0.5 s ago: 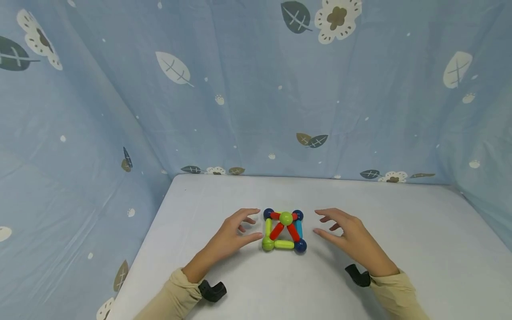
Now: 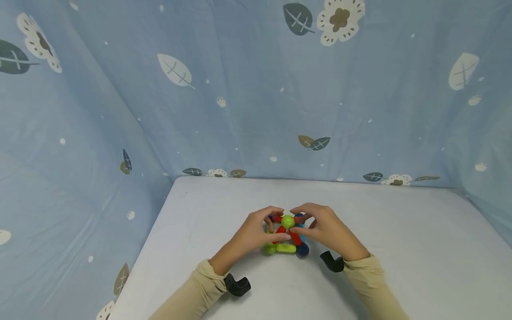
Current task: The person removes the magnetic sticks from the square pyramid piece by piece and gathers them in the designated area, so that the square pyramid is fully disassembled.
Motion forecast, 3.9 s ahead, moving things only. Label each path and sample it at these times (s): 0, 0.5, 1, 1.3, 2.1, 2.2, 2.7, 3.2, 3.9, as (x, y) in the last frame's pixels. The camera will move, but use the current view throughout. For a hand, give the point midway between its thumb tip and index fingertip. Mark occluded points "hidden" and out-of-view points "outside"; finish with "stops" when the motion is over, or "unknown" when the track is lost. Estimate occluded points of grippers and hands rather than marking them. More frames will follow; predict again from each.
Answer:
green magnetic ball: (288, 221) (285, 224) (285, 225) (285, 225) (287, 224) (287, 224) (285, 226) (284, 225) (302, 207)
right hand: (290, 224) (280, 229) (280, 230) (280, 231) (282, 229) (282, 229) (280, 231) (280, 230) (299, 207)

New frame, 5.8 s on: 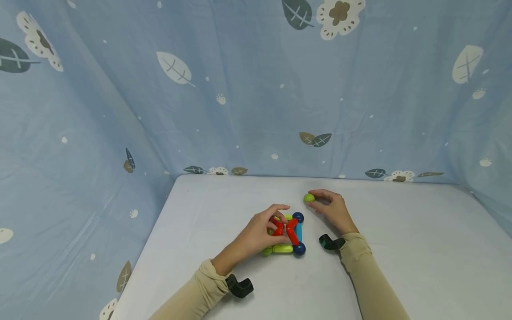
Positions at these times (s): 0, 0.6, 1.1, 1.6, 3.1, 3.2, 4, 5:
red magnetic stick: (278, 233) (278, 233) (278, 233) (276, 236) (260, 218) (252, 216) (230, 218) (230, 219)
left hand: (290, 226) (286, 226) (273, 236) (277, 245) (259, 225) (250, 221) (226, 222) (242, 219)
right hand: (308, 199) (307, 199) (319, 200) (298, 223) stops

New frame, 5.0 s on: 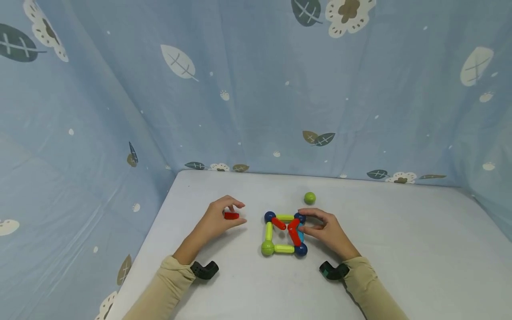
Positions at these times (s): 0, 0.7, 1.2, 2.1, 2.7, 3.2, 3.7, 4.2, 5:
red magnetic stick: (278, 223) (279, 224) (274, 214) (271, 211) (270, 209) (256, 203) (220, 218) (217, 225) (218, 225)
left hand: (243, 216) (277, 225) (275, 220) (272, 218) (271, 214) (254, 208) (217, 223) (213, 229) (222, 226)

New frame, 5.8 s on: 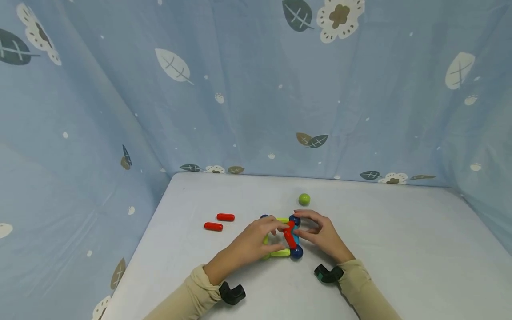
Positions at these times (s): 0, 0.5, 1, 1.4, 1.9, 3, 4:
red magnetic stick: (290, 239) (288, 242) (287, 246) (285, 245) (284, 246) (247, 224) (243, 229)
left hand: (286, 240) (288, 246) (290, 250) (288, 250) (286, 250) (245, 229) (245, 231)
right hand: (293, 227) (292, 255) (292, 256) (291, 256) (291, 257) (295, 256) (297, 253)

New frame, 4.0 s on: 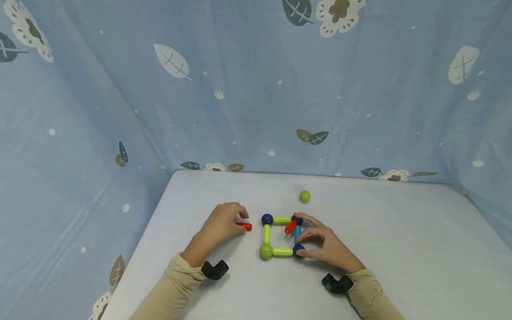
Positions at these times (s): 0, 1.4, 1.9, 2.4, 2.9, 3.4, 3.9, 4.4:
red magnetic stick: (290, 228) (289, 236) (268, 232) (232, 234) (221, 238) stops
lime green magnetic stick: (266, 234) (266, 234) (266, 234) (266, 234) (266, 234) (266, 234) (264, 241) (269, 249)
magnetic stick and ball frame: (282, 236) (281, 246) (283, 244) (283, 244) (283, 244) (283, 244) (278, 249) (277, 266)
left hand: (245, 228) (290, 242) (267, 236) (229, 239) (218, 243) (218, 243) (231, 240) (267, 255)
right hand: (297, 250) (297, 230) (298, 228) (298, 229) (298, 229) (298, 230) (296, 240) (296, 244)

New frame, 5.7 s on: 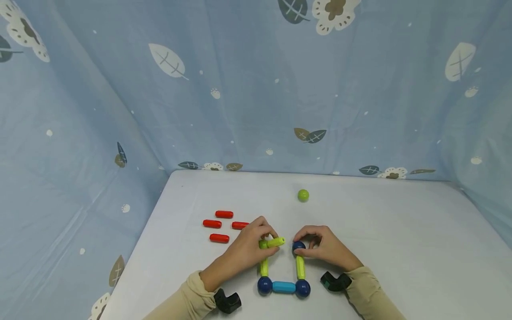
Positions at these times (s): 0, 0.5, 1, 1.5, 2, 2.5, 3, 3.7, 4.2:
lime green magnetic stick: (275, 243) (276, 240) (273, 247) (266, 243) (247, 217) (252, 216) stops
magnetic stick and ball frame: (282, 268) (291, 270) stops
left hand: (277, 248) (279, 247) (277, 253) (268, 248) (249, 221) (251, 219) (251, 217) (285, 267) (283, 267)

